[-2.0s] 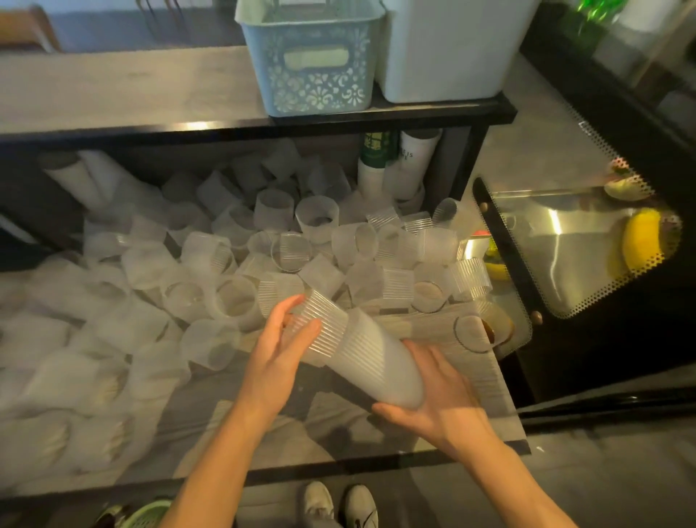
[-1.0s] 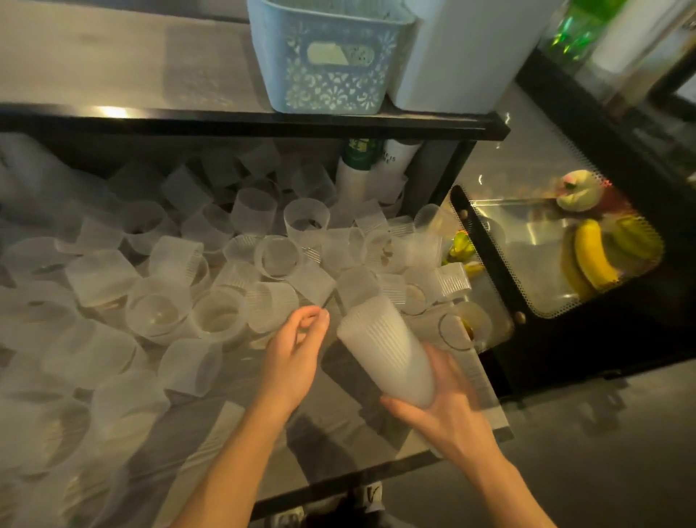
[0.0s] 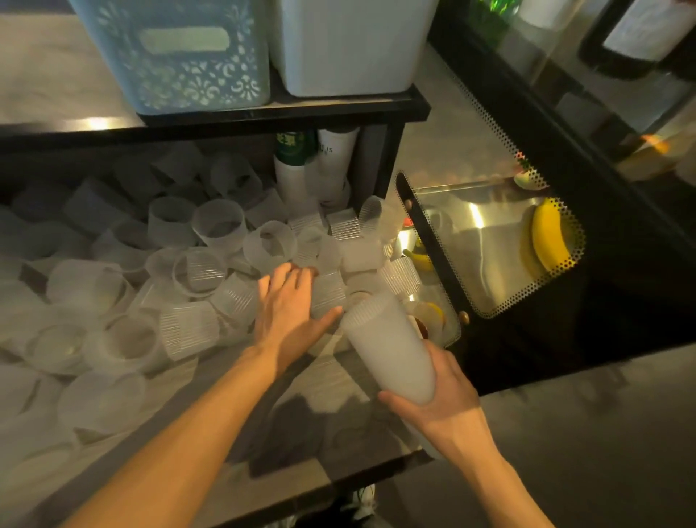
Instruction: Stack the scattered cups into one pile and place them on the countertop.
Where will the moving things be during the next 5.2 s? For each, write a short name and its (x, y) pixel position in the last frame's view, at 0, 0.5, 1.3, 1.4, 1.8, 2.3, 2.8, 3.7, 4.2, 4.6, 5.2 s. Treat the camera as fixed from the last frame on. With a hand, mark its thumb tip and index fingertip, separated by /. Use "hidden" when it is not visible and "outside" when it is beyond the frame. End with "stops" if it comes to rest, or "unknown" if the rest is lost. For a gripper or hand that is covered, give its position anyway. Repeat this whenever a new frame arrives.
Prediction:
tall stack of translucent plastic cups: (391, 351) (372, 357) (321, 383) (331, 372) (371, 356) (375, 358) (331, 372) (320, 380) (376, 347) (406, 336) (372, 351)
ribbed translucent plastic cup: (298, 281) (278, 279) (279, 360) hidden hidden hidden hidden hidden hidden hidden hidden
ribbed translucent plastic cup: (327, 292) (327, 292) (327, 292) (327, 292) (299, 307) (275, 315) (250, 349) (278, 359) hidden hidden hidden
ribbed translucent plastic cup: (364, 288) (364, 288) (364, 288) (364, 288) (364, 288) (364, 288) (364, 288) (364, 288) (337, 295) (312, 301) (269, 311)
left hand: (341, 307)/(314, 275) (271, 278)/(261, 255) (259, 332)/(275, 304) (267, 321)/(269, 302) (329, 306)/(281, 303) (302, 324)/(258, 307) (249, 335)/(252, 290) (273, 333)/(293, 301) (302, 295)/(311, 290) (391, 317)/(361, 270) (267, 300)/(255, 286)
right hand: (379, 397)/(415, 337) (363, 403)/(397, 341) (315, 437)/(337, 353) (332, 426)/(359, 348) (365, 406)/(398, 340) (371, 411)/(399, 347) (328, 428)/(349, 343) (321, 434)/(339, 354) (371, 395)/(407, 341) (396, 383)/(433, 338) (370, 398)/(400, 338)

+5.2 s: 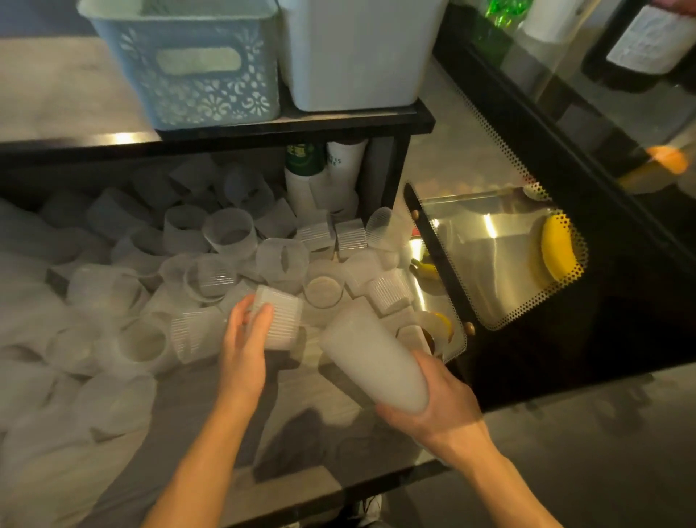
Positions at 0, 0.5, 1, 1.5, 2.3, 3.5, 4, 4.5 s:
tall stack of translucent plastic cups: (376, 360) (332, 367) (339, 369) (414, 360) (397, 354) (350, 354) (399, 350) (429, 354)
ribbed translucent plastic cup: (276, 318) (279, 328) (300, 336) hidden hidden hidden hidden hidden
ribbed translucent plastic cup: (388, 293) (388, 293) (388, 293) (366, 294) (326, 295) (307, 309) hidden hidden
ribbed translucent plastic cup: (422, 334) (422, 334) (422, 334) (422, 334) (422, 334) (422, 334) (422, 334) (382, 317)
left hand: (274, 306)/(264, 292) (266, 323)/(268, 292) (289, 332)/(299, 302) (380, 288)/(367, 316) (340, 286)/(321, 283) (309, 320)/(313, 294) (348, 334)/(363, 324) (414, 356)/(399, 326)
right hand: (374, 407)/(405, 348) (335, 419)/(357, 347) (339, 426)/(363, 353) (406, 410)/(445, 358) (389, 402)/(430, 351) (338, 408)/(375, 349) (386, 402)/(434, 351) (416, 403)/(466, 358)

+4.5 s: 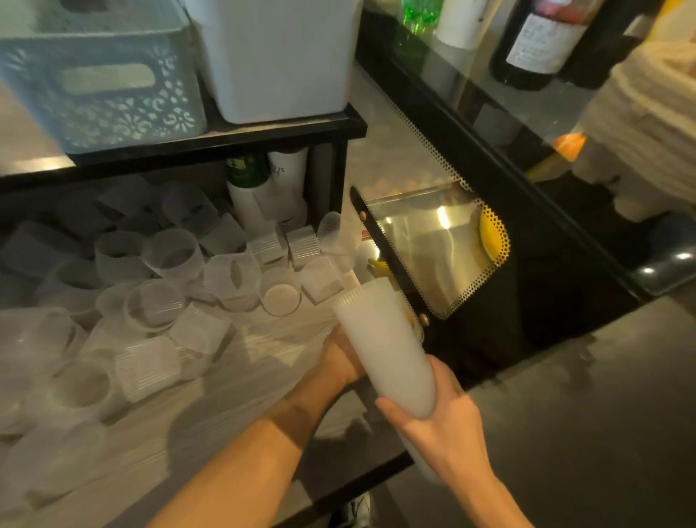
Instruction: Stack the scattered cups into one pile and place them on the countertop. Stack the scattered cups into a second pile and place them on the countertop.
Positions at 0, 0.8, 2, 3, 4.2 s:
tall stack of translucent plastic cups: (387, 351) (295, 355) outside outside outside
ribbed translucent plastic cup: (340, 321) (218, 295) hidden hidden hidden
left hand: (377, 354)/(360, 327) (213, 289)/(220, 267) outside outside outside
right hand: (379, 401)/(422, 349) (297, 413)/(330, 339) outside outside (137, 411)/(143, 334)

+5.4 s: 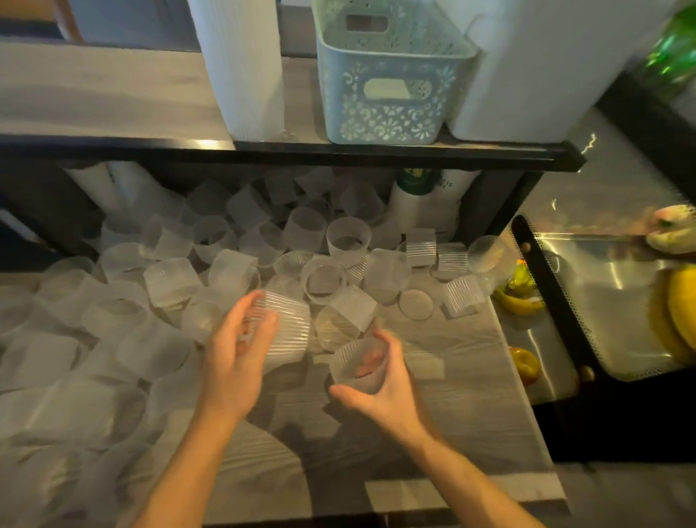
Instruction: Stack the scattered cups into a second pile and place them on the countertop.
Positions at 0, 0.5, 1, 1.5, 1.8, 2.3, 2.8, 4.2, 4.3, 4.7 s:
ribbed plastic cup stack: (360, 365) (367, 389) (370, 387) (397, 370) (420, 366) (425, 363) (415, 370) (412, 370) (406, 371) (396, 373)
ribbed translucent plastic cup: (276, 327) (349, 360) (367, 379) hidden hidden hidden hidden hidden hidden hidden
ribbed translucent plastic cup: (350, 310) (350, 310) (350, 310) (359, 308) (364, 306) (374, 301) (408, 351) hidden hidden hidden
ribbed translucent plastic cup: hidden hidden (315, 329) (315, 329) (315, 329) (315, 329) (315, 329) (326, 347) (339, 346) (375, 351)
left hand: (272, 319)/(269, 293) (357, 356)/(347, 317) (392, 393)/(371, 332) (378, 326)/(349, 298) (374, 332)/(348, 297) (387, 324)/(349, 285) (410, 362)/(403, 295) (343, 332)/(307, 316) (344, 329)/(324, 312) (384, 340)/(367, 314)
right hand: (327, 394)/(369, 328) (337, 415)/(366, 342) (339, 414)/(364, 355) (372, 395)/(404, 346) (392, 392)/(428, 339) (403, 387)/(431, 333) (390, 395)/(413, 332) (388, 400)/(413, 342) (383, 401)/(408, 341) (372, 402)/(391, 342)

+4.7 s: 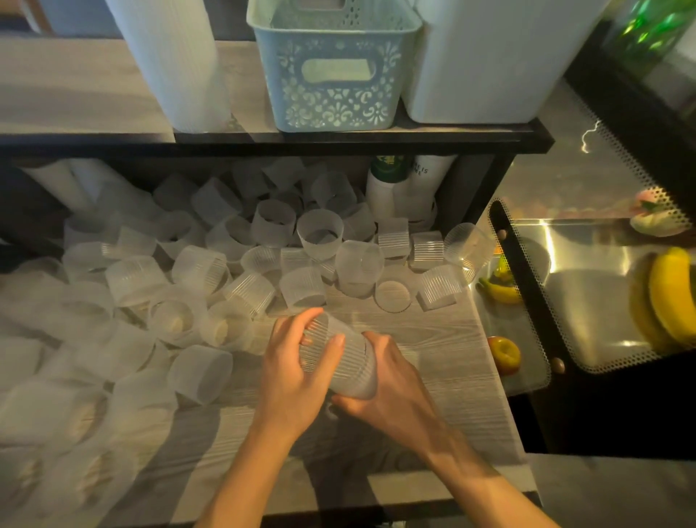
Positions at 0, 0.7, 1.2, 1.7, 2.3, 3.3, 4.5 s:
ribbed plastic cup stack: (356, 370) (359, 359) (404, 350) (414, 344) (399, 344) (325, 382) (309, 395)
ribbed translucent plastic cup: (332, 348) (353, 348) hidden hidden hidden hidden hidden
ribbed translucent plastic cup: (359, 267) (359, 267) (361, 266) (363, 261) (361, 317) hidden hidden
ribbed translucent plastic cup: (200, 373) (200, 373) (200, 373) (200, 373) (200, 373) (200, 373) (259, 372)
left hand: (338, 337)/(326, 310) (375, 349)/(359, 314) (361, 245)/(336, 261) (376, 267)/(352, 269) (367, 318)/(343, 283) (275, 376)/(244, 336) (252, 379)/(256, 338)
right hand: (332, 400)/(353, 338) (334, 393)/(354, 334) (382, 377)/(418, 318) (388, 370)/(422, 318) (380, 373)/(411, 313) (307, 424)/(333, 355) (288, 436)/(314, 364)

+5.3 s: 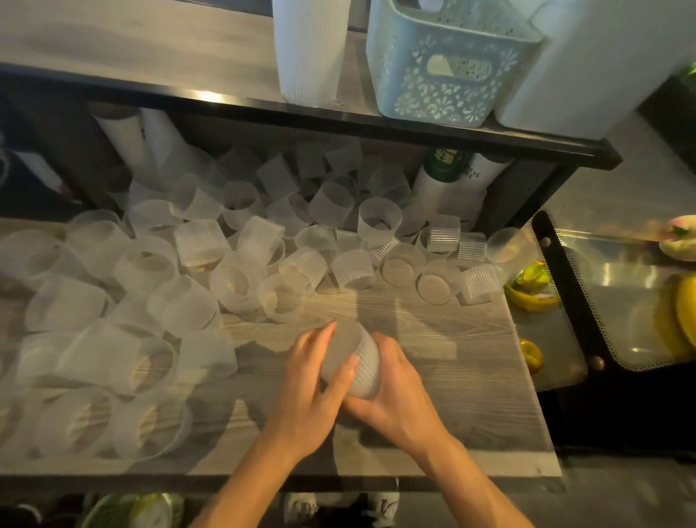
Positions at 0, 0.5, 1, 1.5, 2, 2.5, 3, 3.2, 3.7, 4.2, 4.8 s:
ribbed plastic cup stack: (352, 361) (376, 353) (385, 350) (345, 349) (329, 355) (309, 352) (288, 375) (299, 382) (305, 393) (301, 392) (281, 380)
ribbed translucent plastic cup: (283, 296) (283, 296) (284, 291) (310, 322) (298, 324) hidden hidden hidden hidden hidden hidden
ribbed translucent plastic cup: (151, 425) (151, 425) (151, 425) (151, 425) (151, 425) (151, 425) (151, 425) (151, 425) (196, 416) (273, 372) hidden
left hand: (352, 359)/(339, 319) (315, 321)/(280, 298) (312, 303)/(267, 285) (324, 328)/(297, 296) (312, 329)/(286, 293) (283, 353)/(246, 318) (197, 429)/(140, 401) (198, 435)/(158, 403) (208, 392)/(173, 372) (288, 350)/(275, 324) (169, 374)/(107, 358)
right hand: (329, 393)/(360, 337) (358, 390)/(390, 334) (370, 385)/(392, 330) (330, 385)/(354, 325) (314, 386)/(335, 327) (297, 393)/(318, 329) (282, 419)/(301, 346) (292, 425)/(310, 352) (297, 440)/(315, 364) (287, 439)/(307, 355) (274, 424)/(300, 361)

